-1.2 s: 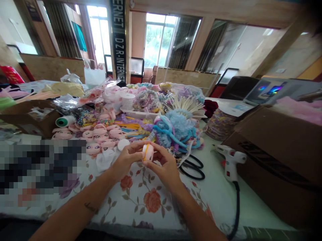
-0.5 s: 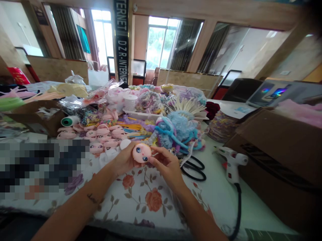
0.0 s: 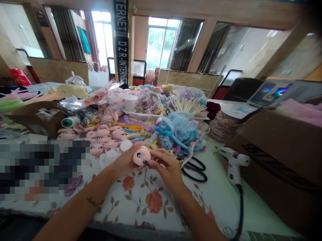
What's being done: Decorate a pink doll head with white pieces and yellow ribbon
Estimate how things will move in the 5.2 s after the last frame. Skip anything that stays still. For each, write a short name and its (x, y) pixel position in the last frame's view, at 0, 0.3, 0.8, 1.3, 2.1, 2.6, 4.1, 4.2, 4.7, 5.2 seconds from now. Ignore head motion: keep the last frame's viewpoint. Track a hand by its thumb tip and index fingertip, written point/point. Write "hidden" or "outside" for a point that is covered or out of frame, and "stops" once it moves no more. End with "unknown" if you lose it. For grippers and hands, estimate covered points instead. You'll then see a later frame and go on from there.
pink doll head with yellow ribbon: (141, 156) (140, 159) (139, 157) (137, 165) (148, 154) (147, 154) (150, 151) (151, 150) (147, 155) (147, 152)
left hand: (142, 141)/(148, 155) (144, 146)/(145, 155) (141, 143)/(147, 158) (142, 145)/(141, 171) (146, 164)/(148, 136) (146, 167)/(150, 144) (146, 164)/(149, 136) (146, 161)/(149, 134) (146, 167)/(150, 145) (146, 167)/(150, 142)
right hand: (150, 161)/(148, 152) (149, 162)/(146, 154) (152, 155)/(150, 150) (139, 175)/(141, 159) (151, 160)/(150, 152) (160, 149)/(151, 153) (157, 153)/(151, 153) (158, 152)/(152, 152) (156, 157)/(150, 157) (160, 151)/(150, 152)

